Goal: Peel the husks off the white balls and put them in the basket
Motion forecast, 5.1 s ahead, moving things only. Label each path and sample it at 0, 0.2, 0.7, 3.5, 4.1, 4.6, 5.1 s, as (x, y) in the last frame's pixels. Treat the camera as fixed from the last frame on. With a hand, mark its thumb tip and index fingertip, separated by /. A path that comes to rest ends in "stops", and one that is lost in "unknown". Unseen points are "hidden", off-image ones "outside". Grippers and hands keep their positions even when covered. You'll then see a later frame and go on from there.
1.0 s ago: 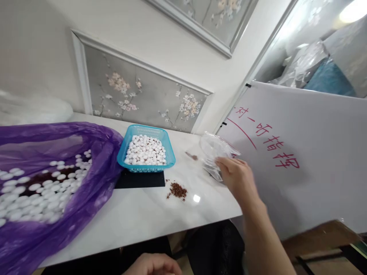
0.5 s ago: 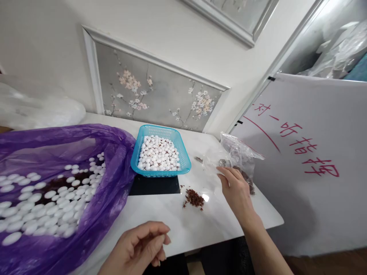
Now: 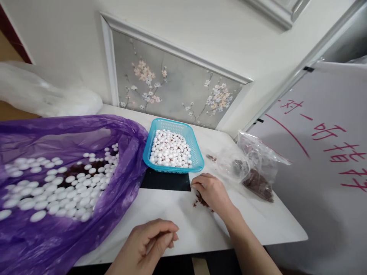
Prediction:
small white ball: hidden hidden hidden hidden (153, 213) (165, 210) (168, 206)
right hand: (197, 182)/(192, 187) (205, 181)/(201, 185) (221, 199)/(215, 199) (245, 166)/(240, 161) (218, 212)/(211, 213) (204, 212)/(202, 211) (174, 214)/(176, 216)

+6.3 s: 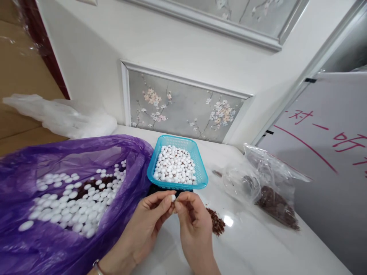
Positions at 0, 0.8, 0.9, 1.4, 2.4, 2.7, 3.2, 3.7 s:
small white ball: (173, 198) (171, 199) (172, 198) (171, 199) (174, 214) (176, 217) (176, 179) hidden
left hand: (174, 198)/(175, 195) (173, 200)/(174, 195) (172, 199)/(173, 194) (174, 204)/(173, 196) (180, 227)/(179, 215) (180, 224)/(181, 216) (180, 185)/(182, 173) (85, 203)/(88, 198)
right hand: (179, 202)/(176, 204) (176, 200)/(176, 203) (177, 201)/(176, 203) (179, 207)/(176, 204) (184, 208)/(179, 210) (183, 208)/(176, 211) (198, 212)/(195, 206) (243, 229)/(238, 225)

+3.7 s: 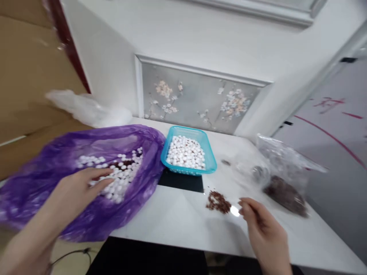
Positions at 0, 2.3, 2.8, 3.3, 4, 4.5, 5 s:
left hand: (115, 175)/(115, 172) (43, 119)/(49, 118) (101, 175)/(108, 176) (111, 167)/(113, 170) (175, 198)/(178, 200) (176, 200)/(177, 199) (176, 202)/(177, 202)

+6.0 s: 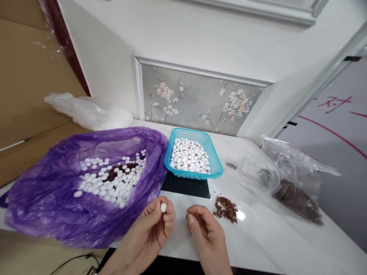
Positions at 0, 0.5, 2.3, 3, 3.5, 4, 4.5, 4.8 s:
small white ball: hidden hidden (158, 189) (201, 208) (200, 207) (200, 207) (201, 208) (200, 205)
left hand: (166, 206)/(165, 202) (158, 209)/(164, 197) (163, 198)/(158, 185) (203, 208)/(201, 203) (200, 206)/(200, 203) (202, 206)/(201, 206) (204, 209)/(201, 208) (201, 203)/(202, 201)
right hand: (189, 215)/(187, 217) (185, 219)/(182, 222) (239, 215)/(235, 216) (237, 210)/(234, 209) (205, 211)/(204, 212) (204, 213)/(203, 219) (203, 211)/(204, 216) (211, 209)/(211, 206)

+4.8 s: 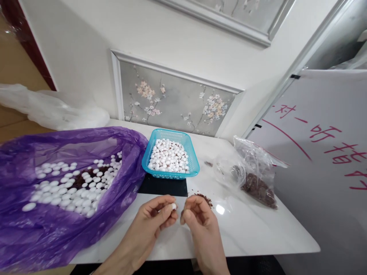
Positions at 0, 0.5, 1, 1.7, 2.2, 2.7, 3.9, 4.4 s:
left hand: (174, 204)/(176, 202) (174, 208)/(174, 205) (167, 153)/(160, 138) (90, 182)/(95, 177) (99, 182)/(105, 179) (160, 205)/(163, 213) (164, 212)/(164, 209) (162, 215)/(162, 214)
right hand: (185, 209)/(186, 206) (175, 223)/(170, 225) (216, 203)/(211, 199) (215, 210)/(216, 207) (192, 218)/(191, 217) (166, 221)/(165, 226) (165, 218)/(165, 225) (164, 217)/(166, 221)

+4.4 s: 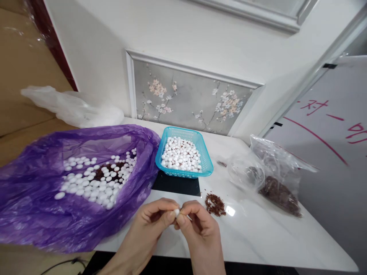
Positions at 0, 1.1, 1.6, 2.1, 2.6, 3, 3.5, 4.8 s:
small white ball: hidden hidden hidden hidden hidden (132, 178) (176, 210) (176, 210)
left hand: (177, 212)/(177, 211) (177, 212)/(174, 205) (182, 152)/(172, 140) (142, 164)/(145, 156) (111, 178)/(119, 176) (134, 183)/(137, 176) (178, 209)/(179, 207) (177, 211)/(178, 206)
right hand: (179, 214)/(181, 218) (178, 221)/(174, 225) (222, 215)/(217, 212) (209, 209)/(204, 210) (189, 219)/(185, 220) (186, 217)/(184, 221) (185, 214)/(182, 222) (194, 212)/(192, 208)

